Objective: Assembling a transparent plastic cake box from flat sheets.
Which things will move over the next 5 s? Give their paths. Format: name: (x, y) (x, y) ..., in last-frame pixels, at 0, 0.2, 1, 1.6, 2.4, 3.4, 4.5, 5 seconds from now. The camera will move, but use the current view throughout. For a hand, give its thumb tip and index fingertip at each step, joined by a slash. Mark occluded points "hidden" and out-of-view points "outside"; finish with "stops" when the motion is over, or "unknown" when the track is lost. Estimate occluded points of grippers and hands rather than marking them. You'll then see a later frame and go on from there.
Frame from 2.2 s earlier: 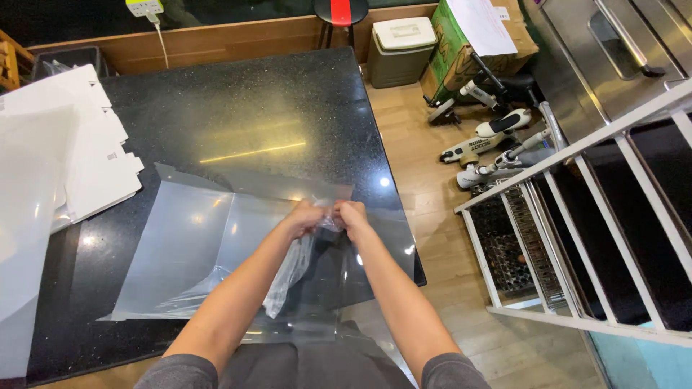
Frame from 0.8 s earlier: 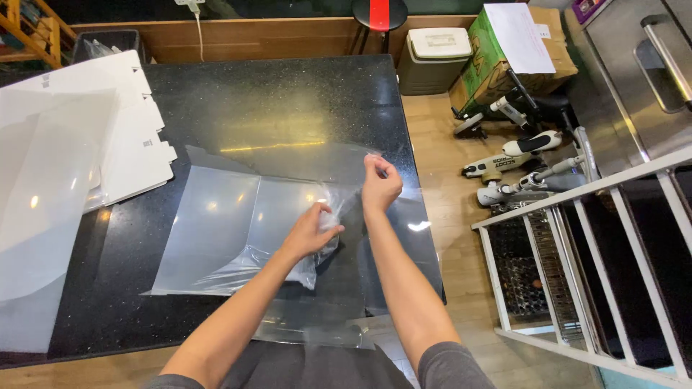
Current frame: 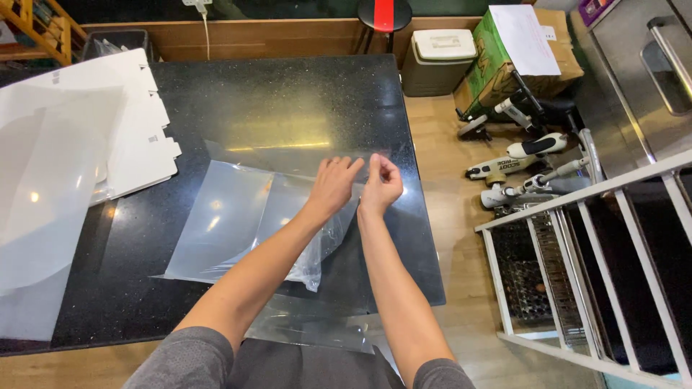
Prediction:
clear creased plastic box sheet: (314, 243) (313, 246) (325, 242) (315, 240) (325, 222) (324, 225) (319, 213) (312, 209)
thin translucent protective film: (265, 227) (267, 227) (264, 232) (184, 224) (214, 231) (207, 233) (121, 239) (132, 282)
left hand: (348, 176)/(361, 163) (346, 180)/(355, 169) (278, 180)/(268, 172) (163, 177)/(147, 181) (219, 201)/(220, 202) (218, 214)/(196, 204) (110, 227)/(98, 218) (130, 239)/(134, 255)
right hand: (375, 156)/(377, 157) (380, 157)/(385, 156) (321, 191)/(337, 159) (281, 184)/(309, 166) (228, 132)/(227, 131) (224, 159)/(223, 165) (217, 251)/(229, 238) (191, 257)/(213, 243)

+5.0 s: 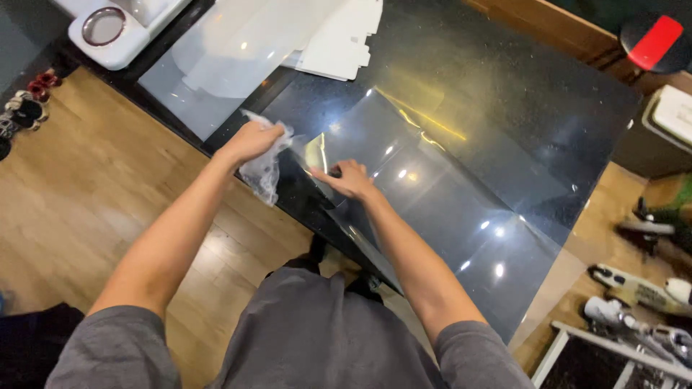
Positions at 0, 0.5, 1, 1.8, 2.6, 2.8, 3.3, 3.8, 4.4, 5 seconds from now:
clear creased plastic box sheet: (432, 200) (448, 205) (441, 201) (441, 201) (441, 201) (441, 201) (415, 185) (410, 153) (432, 181) (431, 185)
thin translucent protective film: (263, 162) (311, 162) (310, 98) (376, 120) (396, 158) (416, 157) (365, 135) outside hidden hidden
left hand: (281, 128)/(275, 142) (327, 131)/(323, 138) (293, 68)/(307, 75) (345, 107)/(353, 78) (363, 138)/(368, 109) (266, 149)/(276, 138) (296, 166)/(297, 164) (305, 166)/(307, 165) (318, 169)/(320, 169) (331, 149)/(324, 149)
right hand: (312, 172)/(332, 170) (324, 152)/(319, 161) (331, 119)/(341, 106) (397, 90)/(389, 117) (414, 116)/(394, 147) (432, 122)/(423, 152) (377, 115)/(367, 117) outside outside (325, 142)/(334, 147)

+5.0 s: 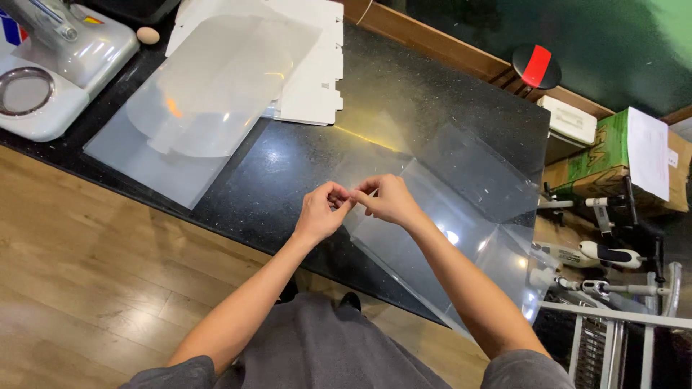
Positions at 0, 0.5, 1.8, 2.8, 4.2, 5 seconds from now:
left hand: (354, 199)/(345, 198) (349, 203)/(348, 194) (353, 196)/(348, 194) (338, 202)/(320, 175) (361, 228)/(363, 221) (354, 225)/(366, 226)
right hand: (351, 194)/(356, 196) (357, 192)/(356, 196) (358, 191)/(355, 198) (356, 248)/(360, 238) (377, 222)/(373, 224) (416, 190)/(411, 189)

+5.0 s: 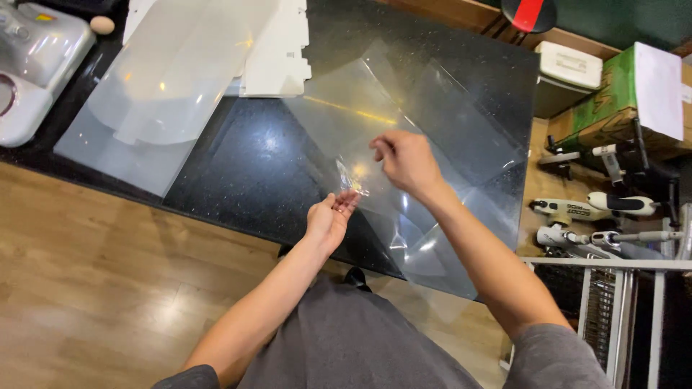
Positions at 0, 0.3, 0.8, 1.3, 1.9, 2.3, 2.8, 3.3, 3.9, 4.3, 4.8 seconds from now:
clear creased plastic box sheet: (416, 178) (417, 172) (436, 185) (489, 163) (510, 165) (474, 129) (436, 122) (433, 150) (445, 162) (442, 154) (429, 156)
thin translucent protective film: (378, 189) (388, 182) (412, 181) (476, 160) (494, 160) (448, 107) (412, 84) (410, 125) (413, 127) (405, 123) (390, 126)
left hand: (330, 193)/(343, 192) (333, 154)/(338, 172) (367, 147)/(374, 148) (462, 107)/(457, 107) (526, 63)/(531, 68) (465, 25)/(477, 16) (492, 40)/outside (512, 5)/outside outside outside outside
right hand: (378, 144)/(374, 144) (428, 108)/(422, 109) (488, 118)/(478, 117) (495, 111)/(525, 79) (574, 97)/(599, 45) (577, 85)/(598, 69) (572, 55)/(563, 64) (570, 58)/(563, 77) (551, 53)/(549, 78) (556, 22)/(556, 58) (545, 8)/(545, 51)

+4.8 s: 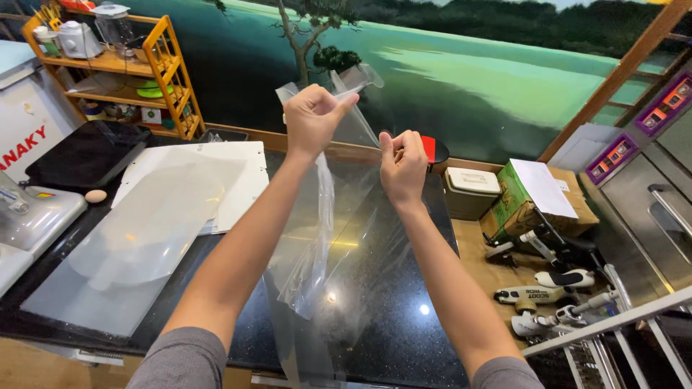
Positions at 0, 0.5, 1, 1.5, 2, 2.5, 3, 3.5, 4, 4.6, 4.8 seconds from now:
clear creased plastic box sheet: (346, 227) (365, 223) (385, 214) (388, 206) (385, 202) (373, 210) (365, 234) (358, 227) stops
thin translucent protective film: (314, 211) (327, 203) (326, 189) (335, 185) (351, 139) (330, 154) (329, 187) (294, 184) (289, 201) (274, 207) (294, 212)
left hand: (354, 96)/(336, 113) (355, 122)/(310, 92) (301, 168)/(274, 171) (291, 152)/(301, 145) (310, 108)/(324, 106) (273, 126)/(279, 137) (300, 215)/(300, 197) (239, 190)/(246, 181) (267, 224)/(273, 214) (248, 199)/(257, 194) (288, 220)/(298, 211)
right hand: (383, 133)/(394, 153) (427, 119)/(428, 139) (481, 136)/(478, 150) (536, 193)/(525, 199) (482, 232)/(487, 238) (428, 168)/(434, 181) (434, 166)/(439, 176) (439, 172)/(444, 182) (456, 168)/(460, 177) (464, 168)/(464, 175) (466, 168)/(465, 172)

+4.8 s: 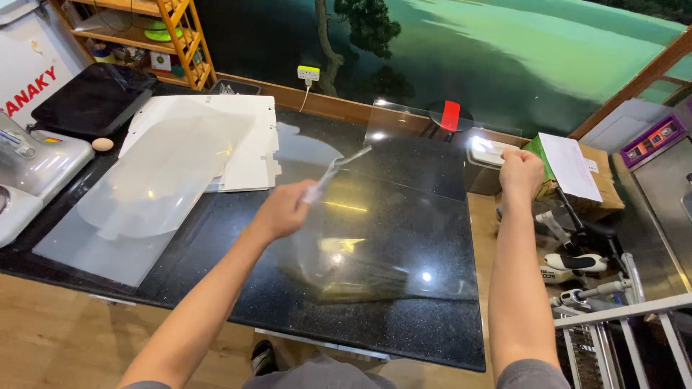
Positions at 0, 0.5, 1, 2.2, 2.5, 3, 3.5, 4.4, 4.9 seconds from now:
clear creased plastic box sheet: (384, 205) (378, 212) (369, 228) (357, 237) (354, 246) (355, 252) (361, 251) (339, 245) (312, 217)
thin translucent protective film: (316, 189) (331, 186) (320, 196) (314, 183) (310, 190) (310, 193) (320, 181) (326, 172) (313, 100)
left hand: (309, 197)/(320, 188) (328, 193)/(333, 188) (310, 189)/(317, 193) (304, 185)/(310, 188) (300, 183)/(310, 189) (301, 185)/(311, 189) (310, 184)/(315, 183) (322, 180)/(321, 181) (283, 103)/(294, 126)
right hand: (508, 152)/(506, 157) (384, 182)/(399, 151) (369, 190)/(372, 168) (349, 161)/(353, 170) (341, 176)/(350, 187) (345, 207)/(344, 192) (364, 158)/(374, 152) (360, 183)/(373, 181) (362, 110)/(373, 116)

